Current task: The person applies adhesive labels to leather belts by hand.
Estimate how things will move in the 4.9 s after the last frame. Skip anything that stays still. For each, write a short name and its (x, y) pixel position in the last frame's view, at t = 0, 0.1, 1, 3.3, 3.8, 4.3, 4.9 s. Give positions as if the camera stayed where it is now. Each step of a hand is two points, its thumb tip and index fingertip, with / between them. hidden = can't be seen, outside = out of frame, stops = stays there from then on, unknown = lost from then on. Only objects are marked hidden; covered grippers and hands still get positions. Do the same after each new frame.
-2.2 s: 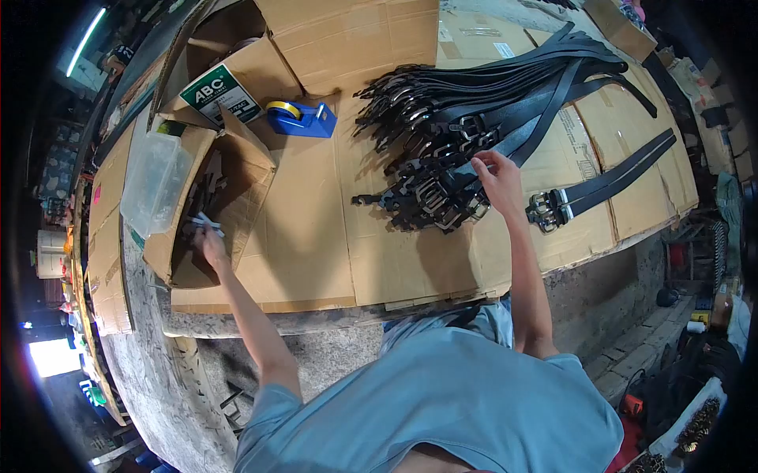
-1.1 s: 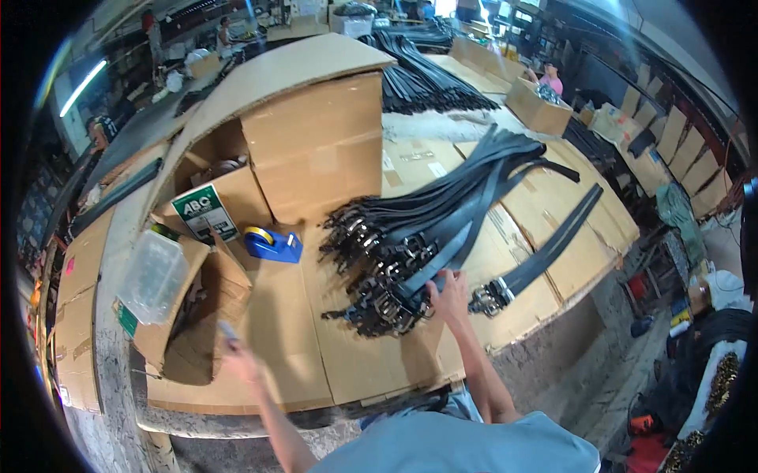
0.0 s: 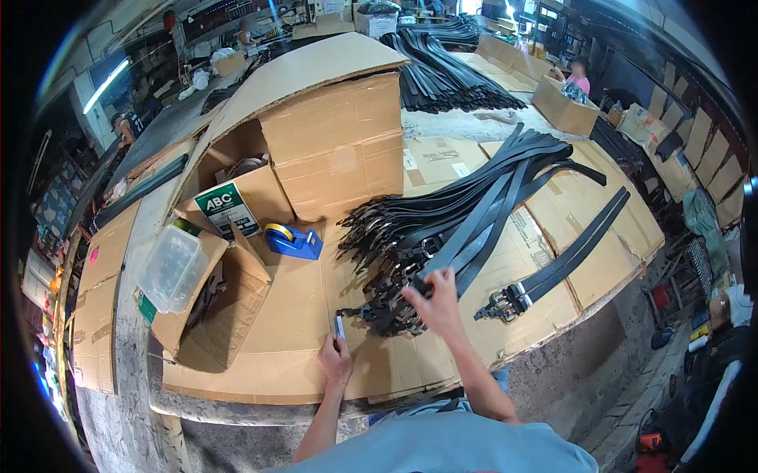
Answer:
white and grey label strip: (339, 328) (337, 328) (408, 343) (405, 369) (405, 369) (427, 360) (464, 342)
black leather belt with buckle: (480, 220) (481, 234) (469, 248) (469, 248) (469, 248) (469, 248) (469, 259)
left hand: (340, 337)/(339, 343) (339, 337)/(339, 344) (396, 349)/(389, 342) unknown
right hand: (407, 291)/(426, 285) (400, 328)/(413, 319) (488, 304)/(496, 287) unknown

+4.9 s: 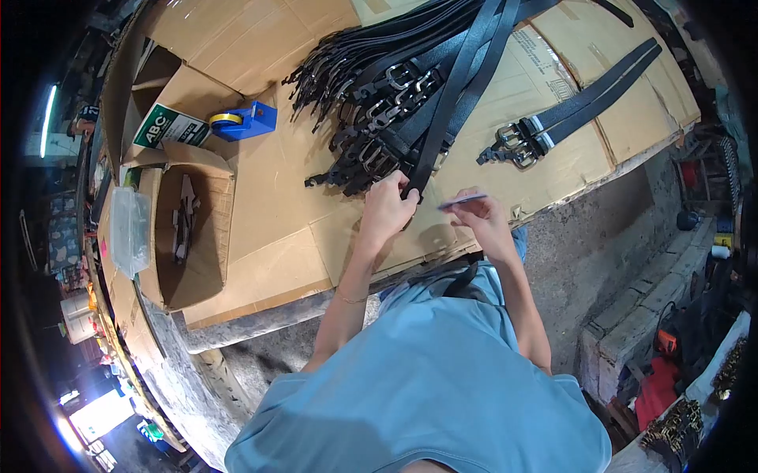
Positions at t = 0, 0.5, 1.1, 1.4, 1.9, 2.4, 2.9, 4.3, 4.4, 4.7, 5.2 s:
white and grey label strip: (462, 201) (466, 176) (444, 174) (444, 176) (439, 190) (441, 190) (437, 192) (441, 190) stops
black leather belt with buckle: (455, 85) (482, 57) (476, 73) (463, 60) stops
black leather belt with buckle: hidden hidden hidden hidden outside outside (466, 12) hidden hidden hidden hidden
pair of black leather belts: hidden hidden hidden hidden hidden hidden hidden outside outside outside (492, 4)
left hand: (413, 192)/(404, 183) (444, 201)/(448, 191) (443, 188)/(447, 189) (354, 133)/(347, 131) (366, 37)/(362, 26) (361, 15)/(363, 10) (401, 78)/(402, 61) (361, 13)/(357, 11) (362, 3)/(358, 2) (391, 67)/(381, 62) (390, 42)/(363, 39)
right hand: (456, 208)/(454, 195) (472, 175)/(478, 168) (460, 181)/(460, 181) (459, 184)/(459, 187) (452, 196)/(456, 198) stops

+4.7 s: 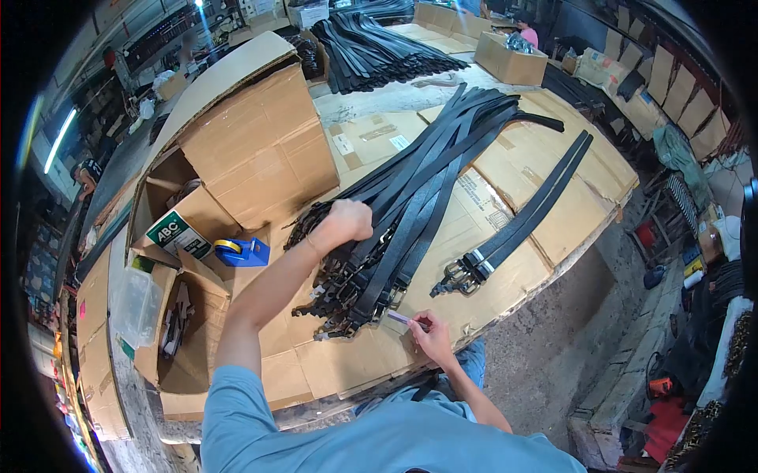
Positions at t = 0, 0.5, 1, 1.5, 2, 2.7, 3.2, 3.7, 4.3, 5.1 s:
white and grey label strip: (402, 318) (402, 318) (443, 296) (410, 308) (402, 314) (401, 319) stops
black leather belt with buckle: hidden (405, 165) (405, 192) (409, 205) (402, 237) (400, 248) (403, 252) (402, 252) stops
left hand: (362, 225)/(354, 220) (361, 209)/(343, 204) (402, 312)/(404, 309) (408, 313)/(416, 318) (401, 319)/(411, 321) (400, 323)/(408, 323) (400, 325)/(410, 328) (400, 323)/(410, 327) (398, 323)/(408, 325) (392, 321)/(396, 323)
right hand: (411, 323)/(415, 323) (413, 321)/(414, 321) (450, 306)/(450, 301) (420, 309)/(424, 305) (417, 315)/(418, 310) (414, 318)/(415, 319) (413, 317)/(416, 322) (413, 317)/(415, 323) (411, 321)/(415, 312) (411, 322)/(411, 315)

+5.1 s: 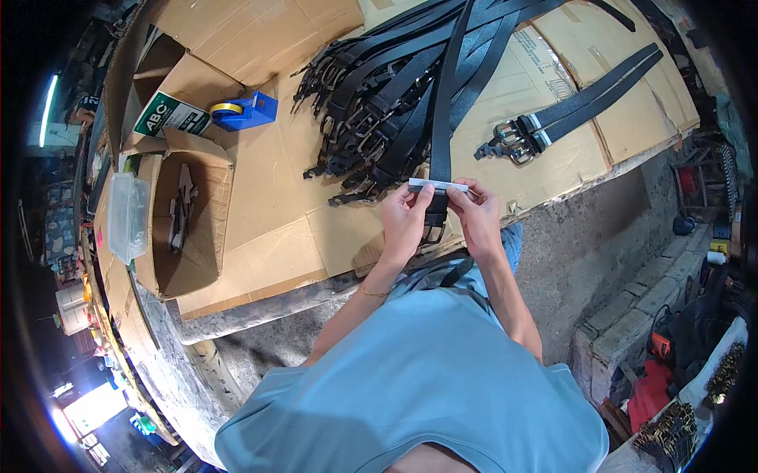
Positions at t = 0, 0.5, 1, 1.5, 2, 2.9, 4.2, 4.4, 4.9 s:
white and grey label strip: (438, 186) (436, 185) (439, 187) (444, 186) (441, 184) (439, 185) (455, 185) stops
left hand: (428, 185)/(433, 188) (421, 182)/(430, 189) (426, 181)/(416, 172) (440, 188)/(434, 157) (438, 183)/(421, 156) (429, 185)/(432, 185) (443, 182)/(439, 178) (451, 184)/(448, 181) (451, 182)/(448, 176)
right hand: (452, 189)/(453, 180) (450, 190)/(452, 186) (452, 191)/(455, 186) (452, 187)/(456, 180) (446, 188)/(453, 165) (440, 185)/(447, 165) (486, 190)/(498, 179) (471, 194)/(474, 188) (465, 183)/(459, 187)

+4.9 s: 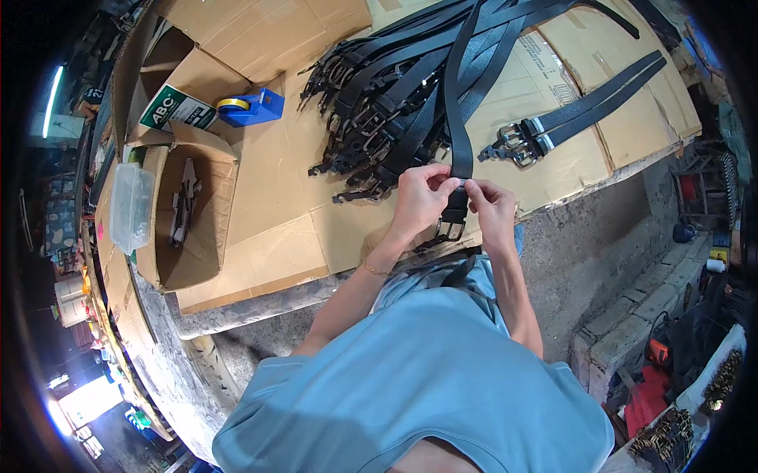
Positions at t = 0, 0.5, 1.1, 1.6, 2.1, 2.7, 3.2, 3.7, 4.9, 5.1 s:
white and grey label strip: (461, 182) (458, 182) (449, 182) (454, 186) (445, 189) (445, 194) (445, 192) (447, 193) hidden hidden
left hand: (455, 182)/(452, 176) (452, 184)/(452, 191) (444, 188)/(452, 188) (446, 185)/(450, 190) (444, 189)/(441, 190) (438, 209)/(437, 198) (440, 198)/(438, 194) (443, 196)/(441, 192) (446, 212)/(456, 193) (450, 211)/(464, 192)
right hand: (469, 183)/(462, 187) (466, 181)/(459, 186) (460, 185)/(455, 188) (459, 190)/(455, 193) (453, 193)/(453, 195) (454, 194)/(447, 193) (455, 195)/(447, 191) (451, 198)/(447, 192) (262, 142)/(267, 110) (258, 126)/(266, 119)

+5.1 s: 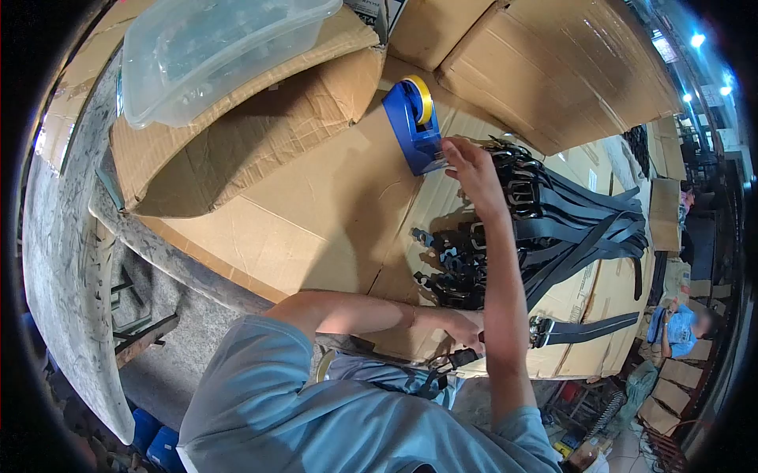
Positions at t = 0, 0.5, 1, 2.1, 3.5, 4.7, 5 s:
black leather belt with buckle: (552, 279) (556, 270) (550, 276) (556, 277) (529, 308) stops
left hand: (480, 356)/(492, 345) (480, 350)/(493, 341) (481, 357)/(504, 335) (480, 350)/(492, 340) (487, 347)/(484, 349) stops
right hand: (442, 149)/(443, 143) (442, 146)/(442, 148) (451, 155)/(453, 145) (444, 166)/(456, 168) (491, 358)/(503, 362) (487, 356)/(490, 361) (487, 358)/(492, 365)

